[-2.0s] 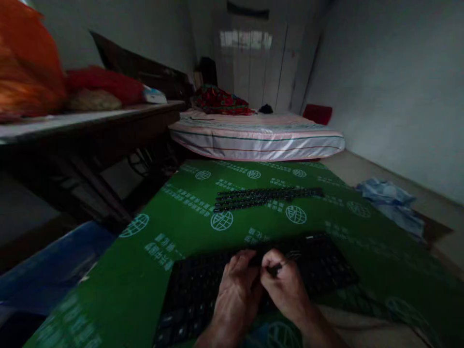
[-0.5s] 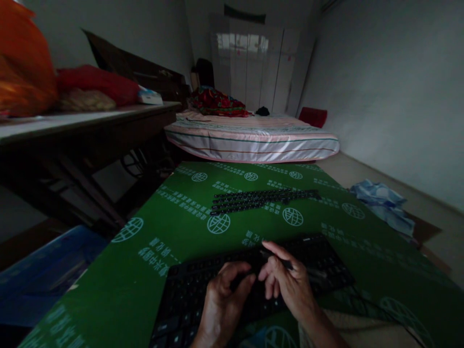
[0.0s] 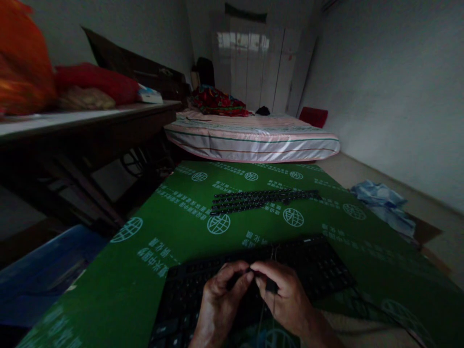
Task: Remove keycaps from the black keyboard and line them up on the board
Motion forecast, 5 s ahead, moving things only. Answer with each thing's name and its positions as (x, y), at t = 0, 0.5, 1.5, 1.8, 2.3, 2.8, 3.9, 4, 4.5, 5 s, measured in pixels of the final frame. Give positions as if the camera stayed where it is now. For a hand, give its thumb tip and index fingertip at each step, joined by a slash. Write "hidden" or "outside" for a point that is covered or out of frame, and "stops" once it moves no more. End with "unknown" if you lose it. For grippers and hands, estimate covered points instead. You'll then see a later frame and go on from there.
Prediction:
wire keycap puller with black handle: (271, 284) (268, 284) (280, 214) (279, 211) (275, 208) (275, 208) (316, 238) (325, 256) (331, 281) (326, 285)
black keycap: (251, 270) (248, 271) (271, 215) (268, 211) (267, 207) (267, 207) hidden hidden hidden hidden
right hand: (260, 280)/(248, 272) (254, 281)/(243, 273) (274, 218)/(270, 213) (272, 213)/(268, 210) (270, 209)/(266, 205) (270, 208)/(266, 204) (299, 231)/(294, 232) (307, 246)/(302, 246) (309, 272)/(312, 272) (299, 273)/(299, 286)

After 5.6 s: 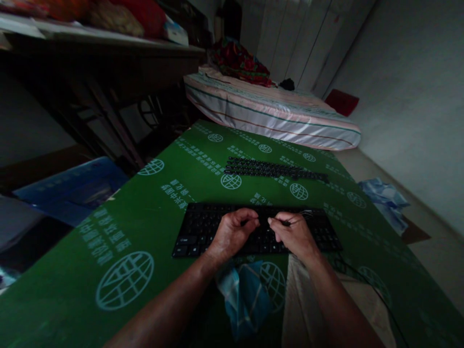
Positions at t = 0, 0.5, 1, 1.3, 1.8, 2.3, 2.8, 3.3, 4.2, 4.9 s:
wire keycap puller with black handle: (285, 223) (274, 223) (282, 224) (282, 227) (285, 225) (292, 222) (294, 221) (292, 221) (281, 228) (291, 190)
black keycap: hidden hidden hidden hidden hidden (269, 222) (268, 220) (265, 218) (263, 220) (282, 188)
left hand: (259, 222)/(260, 221) (258, 222)/(260, 221) (260, 230)/(265, 227) (264, 233)/(268, 230) (263, 231)/(269, 229) (264, 229)/(271, 226) (261, 224)/(267, 219) (263, 221)/(265, 218) (263, 222)/(263, 220) (259, 223)/(263, 218)
right hand: (270, 219)/(278, 236) (264, 224)/(275, 234) (267, 225)/(271, 228) (270, 225)/(269, 224) (272, 224)/(272, 223) (273, 216)/(275, 223) (278, 214)/(273, 216) (282, 212)/(272, 207) (265, 225)/(260, 219) (283, 191)/(281, 188)

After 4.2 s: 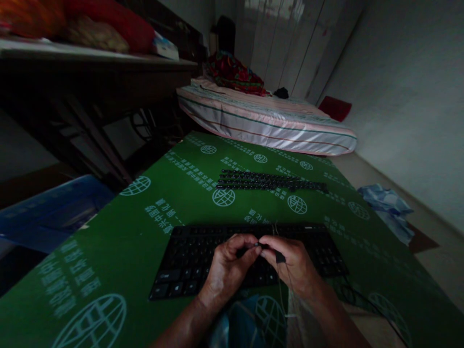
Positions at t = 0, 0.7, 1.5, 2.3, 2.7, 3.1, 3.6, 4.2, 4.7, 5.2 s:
wire keycap puller with black handle: (280, 255) (290, 204) (284, 193) (283, 192) (283, 191) (283, 191) (288, 191) (310, 230) (295, 245) (285, 247)
black keycap: (259, 246) (281, 201) (276, 191) (275, 189) (275, 189) (275, 188) (276, 187) hidden hidden hidden
right hand: (262, 252)/(255, 244) (282, 205)/(279, 201) (278, 194)/(275, 190) (278, 192)/(274, 188) (278, 192)/(274, 188) (277, 192)/(274, 188) (278, 190)/(277, 185) (292, 228)/(292, 231) (275, 243)/(279, 254) (270, 246)/(279, 261)

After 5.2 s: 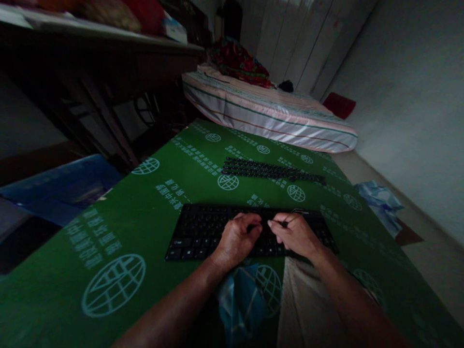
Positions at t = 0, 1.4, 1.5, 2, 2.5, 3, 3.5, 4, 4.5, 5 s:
wire keycap puller with black handle: (283, 224) (285, 225) (285, 225) (289, 222) (291, 225) (302, 220) (288, 229) (285, 231) (289, 212) (289, 188)
black keycap: hidden hidden hidden hidden (269, 224) (268, 221) (270, 219) (267, 219) (276, 205) (281, 186)
left hand: (258, 228)/(263, 222) (265, 235)/(273, 229) (266, 235)/(273, 230) (268, 233)/(275, 230) (266, 230)/(274, 228) (267, 225)/(267, 216) (268, 225)/(267, 217) (267, 224)/(267, 217) (265, 223)/(265, 215) (265, 226)/(269, 222)
right hand: (269, 223)/(277, 236) (275, 225)/(275, 225) (275, 225)/(275, 225) (278, 222)/(280, 223) (274, 223)/(276, 228) (290, 211)/(281, 205) (276, 226)/(271, 216) (273, 226)/(267, 219) (278, 210)/(273, 204) (283, 189)/(279, 187)

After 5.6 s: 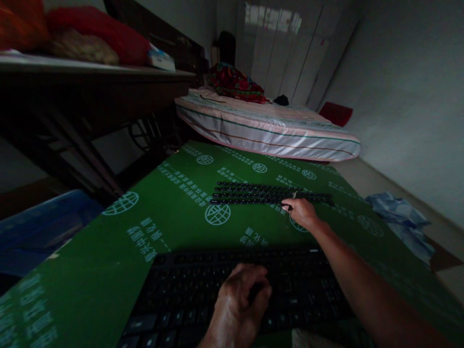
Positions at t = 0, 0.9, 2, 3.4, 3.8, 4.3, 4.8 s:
wire keycap puller with black handle: (291, 207) (290, 205) (290, 205) (330, 248) (308, 271) (296, 274) (293, 275)
left hand: (264, 288)/(271, 280) (264, 290)/(271, 282) (264, 290)/(270, 280) (264, 281)/(270, 273) stops
right hand: (284, 207)/(281, 204) (284, 206)/(280, 201) (284, 205)/(281, 200) (309, 251)/(314, 249) (286, 272)/(292, 277) (279, 276)/(284, 286) (279, 278)/(284, 291)

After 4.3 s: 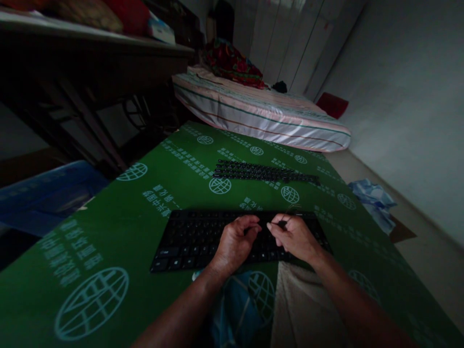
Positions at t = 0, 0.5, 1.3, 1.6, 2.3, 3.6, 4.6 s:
wire keycap puller with black handle: (281, 224) (280, 226) (280, 231) (281, 231) (287, 232) (280, 238) (286, 189)
black keycap: hidden hidden hidden hidden (266, 229) (264, 225) (280, 188)
left hand: (255, 229)/(260, 222) (256, 230)/(262, 223) (262, 241)/(269, 236) (263, 237)/(271, 236) (265, 234)/(272, 236) (264, 228)/(266, 226) (263, 235)/(267, 230)
right hand: (269, 226)/(272, 233) (268, 228)/(272, 237) (273, 230)/(269, 230) (275, 231)/(271, 231) (270, 231)/(269, 235) (268, 232)/(260, 228) (281, 189)/(279, 188)

